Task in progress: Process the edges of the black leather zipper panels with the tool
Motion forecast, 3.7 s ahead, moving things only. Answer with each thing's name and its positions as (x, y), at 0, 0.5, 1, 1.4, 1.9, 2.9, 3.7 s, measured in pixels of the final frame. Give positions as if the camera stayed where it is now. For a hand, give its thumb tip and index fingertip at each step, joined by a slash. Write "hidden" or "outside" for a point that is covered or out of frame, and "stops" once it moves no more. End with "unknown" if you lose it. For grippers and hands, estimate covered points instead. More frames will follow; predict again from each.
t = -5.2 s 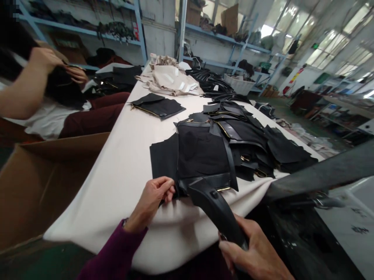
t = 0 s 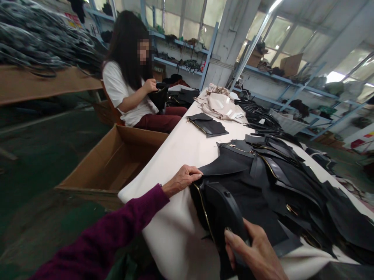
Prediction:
black handheld tool: (228, 214) (239, 207) (229, 210) (221, 213) (259, 205) (365, 261) outside
black leather zipper panel: (248, 198) (252, 200) (236, 193) (235, 191) (232, 198) (237, 215) (237, 213)
left hand: (203, 177)/(205, 180) (202, 179)/(202, 184) (204, 214)/(212, 206) (204, 216)/(208, 210) (213, 207)/(215, 206) (234, 218)/(239, 202) (223, 255)/(236, 236)
right hand: (225, 227)/(229, 242) (236, 222)/(241, 239) unknown

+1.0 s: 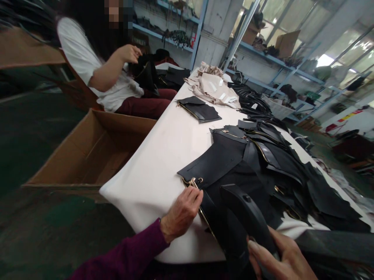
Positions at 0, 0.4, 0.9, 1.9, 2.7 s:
black handheld tool: (224, 198) (216, 200) (254, 191) (347, 234) outside
black leather zipper panel: (231, 179) (230, 178) (226, 184) (230, 200) (230, 198)
left hand: (199, 201)/(206, 193) (198, 203)/(202, 197) (207, 194)/(209, 193) (228, 202)/(233, 188) (217, 236)/(230, 219)

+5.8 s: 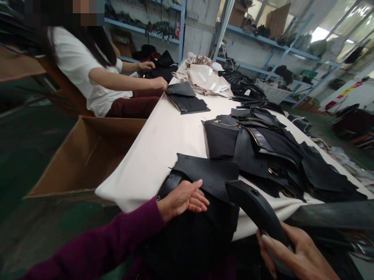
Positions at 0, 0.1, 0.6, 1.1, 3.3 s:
black handheld tool: (257, 208) (255, 209) (238, 206) (268, 217) outside
left hand: (204, 180)/(206, 197) (204, 179)/(208, 194) (208, 183)/(201, 198) (207, 184)/(203, 199) (132, 270)/(144, 273)
right hand: (259, 231)/(268, 254) (256, 229)/(265, 250) (236, 225)/(240, 235) (266, 238)/(275, 258) outside

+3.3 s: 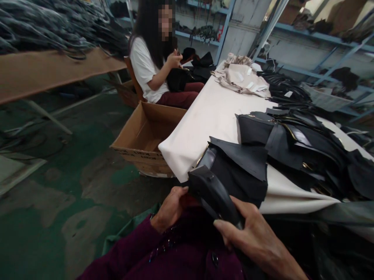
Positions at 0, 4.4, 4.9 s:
black leather zipper panel: (234, 171) (210, 93) (210, 93)
black leather zipper panel: (258, 132) (257, 136) (267, 133)
left hand: (190, 186)/(196, 192) (248, 111)/(244, 115) (250, 119)/(248, 119)

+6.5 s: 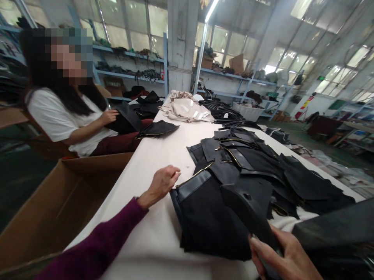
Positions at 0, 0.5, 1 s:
black handheld tool: (251, 216) (242, 214) (231, 212)
black leather zipper panel: (210, 214) (218, 206) (207, 215)
left hand: (181, 175)/(183, 177) (213, 162)/(213, 167) (197, 162)/(194, 166)

